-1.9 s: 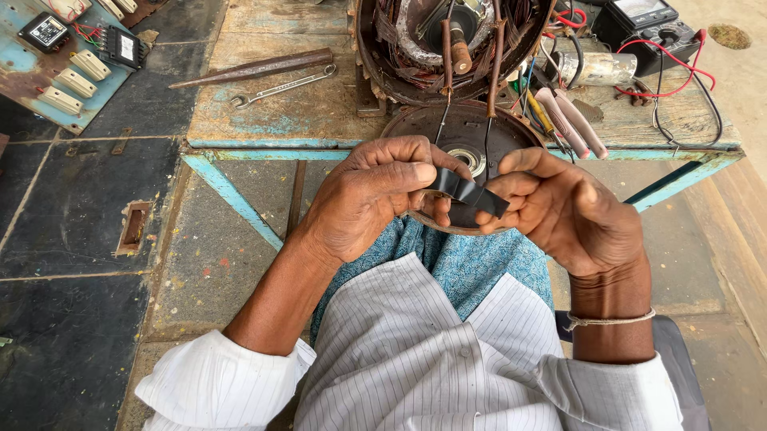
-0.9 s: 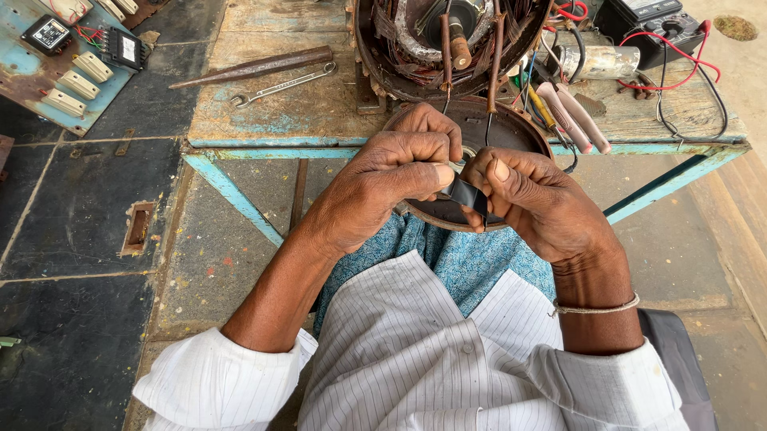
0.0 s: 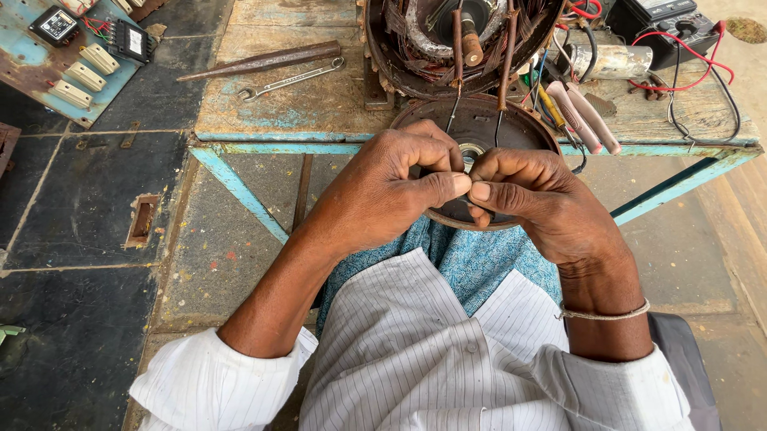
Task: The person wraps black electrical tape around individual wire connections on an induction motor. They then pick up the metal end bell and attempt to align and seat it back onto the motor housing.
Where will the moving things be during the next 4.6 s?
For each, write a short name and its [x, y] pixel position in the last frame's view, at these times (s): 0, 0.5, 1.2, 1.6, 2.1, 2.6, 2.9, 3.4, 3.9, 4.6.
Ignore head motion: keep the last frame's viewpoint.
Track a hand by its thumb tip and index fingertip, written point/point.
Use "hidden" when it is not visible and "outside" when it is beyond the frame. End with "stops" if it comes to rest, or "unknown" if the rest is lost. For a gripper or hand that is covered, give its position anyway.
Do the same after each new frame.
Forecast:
flattened black tape roll: hidden hidden hidden [434, 160] [449, 166] [444, 168] [438, 160] [404, 142] [374, 126] [346, 110]
strip of black electrical tape: [472, 187] [476, 188] [494, 180] [496, 209] [494, 213] [497, 215] [486, 210] [468, 202] [451, 194] [506, 187]
left hand: [466, 185]/[439, 202] [436, 191]/[422, 204] [465, 159]/[482, 167] [458, 168]/[447, 170] [480, 176]/[487, 168] [477, 180]/[464, 178] [473, 165]/[466, 170] [472, 146]/[474, 153] [369, 102]/[384, 110] [346, 100]/[358, 91]
right hand: [477, 186]/[474, 201] [509, 188]/[504, 194] [641, 193]/[504, 181] [506, 172]/[493, 176] [491, 183]/[481, 177] [480, 190]/[479, 178] [480, 175]/[486, 180] [475, 170]/[481, 189] [480, 142]/[465, 151] [511, 129]/[501, 148]

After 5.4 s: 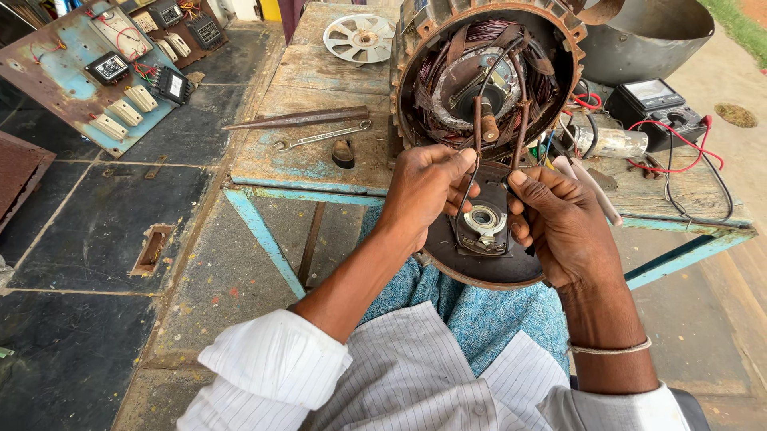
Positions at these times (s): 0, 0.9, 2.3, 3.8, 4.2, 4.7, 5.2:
strip of black electrical tape: hidden hidden [497, 201] [473, 176] [472, 179] [482, 184] [506, 205]
black lead wire with brown sleeve: [478, 152] [469, 133] [464, 137] [470, 140] stops
left hand: [471, 153]/[476, 169] [461, 121]/[467, 128] [453, 159]/[456, 169] [452, 158]/[463, 168] [459, 161]/[465, 171] stops
right hand: [520, 176]/[515, 190] [509, 168]/[505, 184] [484, 162]/[479, 172] [480, 164]/[476, 175] [479, 163]/[477, 177] [486, 162]/[478, 178] [484, 166]/[479, 179]

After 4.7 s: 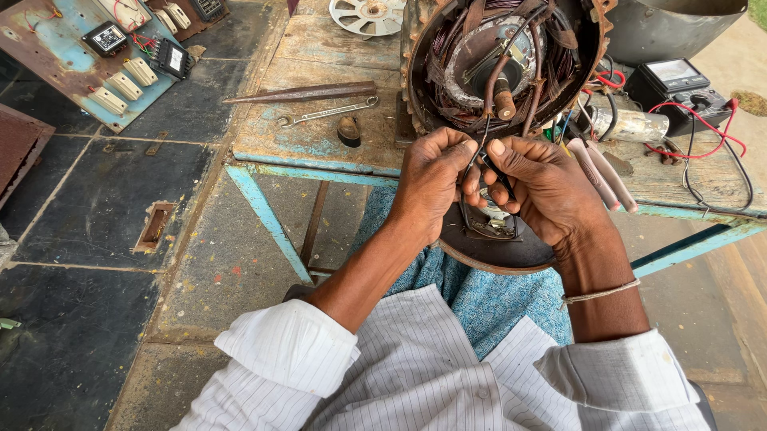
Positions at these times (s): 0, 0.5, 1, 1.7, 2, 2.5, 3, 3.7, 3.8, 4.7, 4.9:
strip of black electrical tape: [494, 168] [517, 189] [520, 184] [524, 180] [524, 182] [519, 189] hidden hidden hidden [455, 142] [455, 143]
left hand: [472, 142]/[479, 153] [471, 141]/[474, 150] [468, 152]/[471, 147] [474, 160]/[475, 148] [475, 161]/[479, 154] [468, 161]/[470, 162] [466, 161]/[468, 159] [471, 159]/[467, 167] [467, 156]/[466, 163] [457, 153]/[457, 167] [457, 154]/[457, 168]
right hand: [499, 144]/[489, 161] [497, 148]/[490, 162] [495, 147]/[489, 154] [495, 147]/[489, 155] [493, 148]/[488, 155] [489, 152]/[482, 160] [486, 145]/[490, 161] [459, 138]/[477, 163] [453, 133]/[470, 160] [471, 129]/[481, 144] [470, 123]/[487, 155]

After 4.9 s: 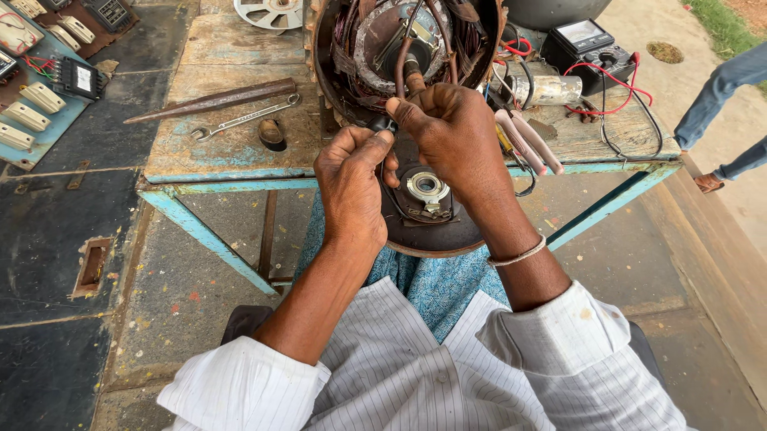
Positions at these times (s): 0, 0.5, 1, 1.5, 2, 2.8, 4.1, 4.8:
strip of black electrical tape: [381, 123] [389, 125] [402, 126] [402, 125] [397, 137] [410, 140] [400, 114] [390, 122]
black lead wire with brown sleeve: [400, 95] [402, 96] [411, 93] [411, 93] [411, 97] [416, 99] [413, 76] [414, 100]
left hand: [385, 134]/[387, 148] [383, 135]/[390, 143] [406, 139]/[395, 125] [408, 137]/[399, 116] [409, 141]/[406, 125] [399, 136]/[402, 137] [402, 131]/[404, 137] [395, 132]/[405, 145]
right hand: [393, 100]/[416, 132] [391, 102]/[406, 131] [405, 100]/[422, 124] [424, 111]/[411, 117] [414, 136]/[391, 114] [418, 136]/[412, 141] [416, 80]/[407, 114] [422, 144]/[400, 106]

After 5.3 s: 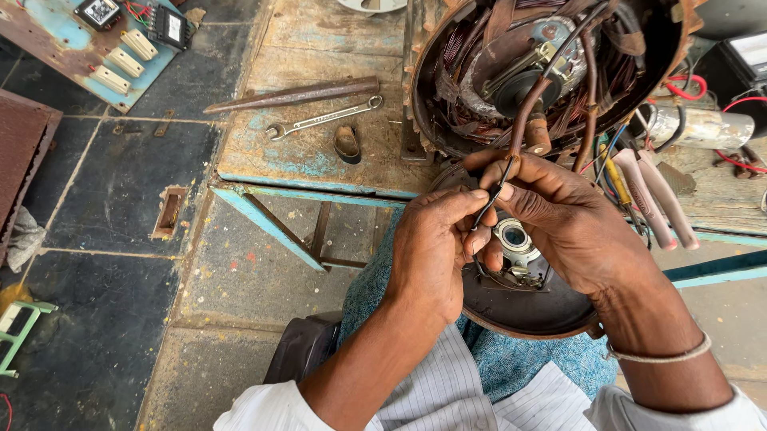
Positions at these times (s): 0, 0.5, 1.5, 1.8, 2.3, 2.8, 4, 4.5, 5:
strip of black electrical tape: [493, 198] [490, 189] [491, 194] [496, 194] [466, 173] [497, 196] [504, 208] stops
black lead wire with brown sleeve: [513, 156] [514, 152] [506, 159] [503, 149] [502, 158] [512, 168] [497, 167] [497, 164] [493, 160]
left hand: [477, 192]/[486, 206] [481, 193]/[481, 206] [481, 202]/[483, 185] [486, 202]/[486, 179] [483, 197]/[485, 215] [476, 194]/[492, 214] [484, 206]/[486, 200] [481, 207]/[481, 195] [467, 194]/[473, 200]
right hand: [502, 189]/[476, 177] [505, 187]/[500, 193] [517, 188]/[504, 204] [519, 189]/[504, 208] [533, 199]/[506, 179] [508, 193]/[480, 189] [538, 211]/[512, 207] [530, 210]/[509, 224] [556, 212]/[541, 222]

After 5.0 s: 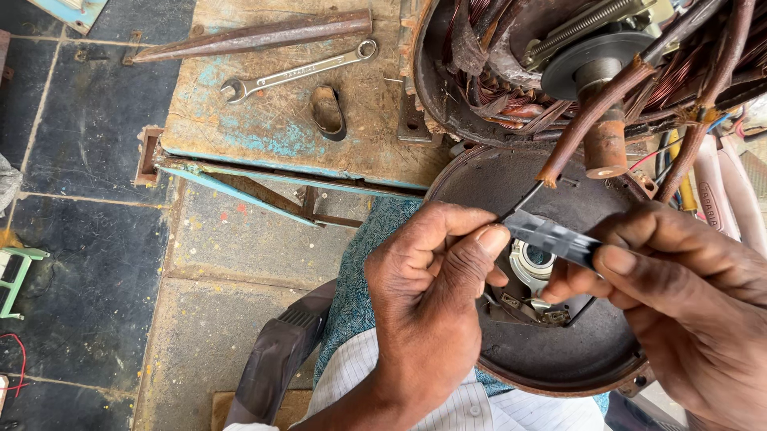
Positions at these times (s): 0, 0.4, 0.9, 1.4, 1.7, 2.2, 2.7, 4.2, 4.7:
strip of black electrical tape: [550, 237] [589, 251] [581, 225] [493, 190] [508, 197] [537, 226] [534, 226] [583, 214] [557, 206]
black lead wire with brown sleeve: [545, 182] [557, 191] [560, 185] [561, 177] [566, 189] [575, 191] [558, 184] [559, 182] [551, 176]
left hand: [498, 233]/[506, 236] [511, 247]/[509, 230] [522, 247]/[525, 230] [528, 241]/[516, 268] [523, 244]/[534, 267] [522, 247]/[538, 267] [538, 253]/[528, 257] [530, 247]/[517, 208] [526, 241]/[526, 214]
right hand: [626, 252]/[599, 259] [671, 249]/[654, 268] [670, 218]/[636, 239] [716, 199]/[624, 189] [603, 259]/[592, 191] [562, 238]/[532, 194] [570, 216]/[536, 198] [578, 213]/[586, 186] [699, 200]/[660, 169]

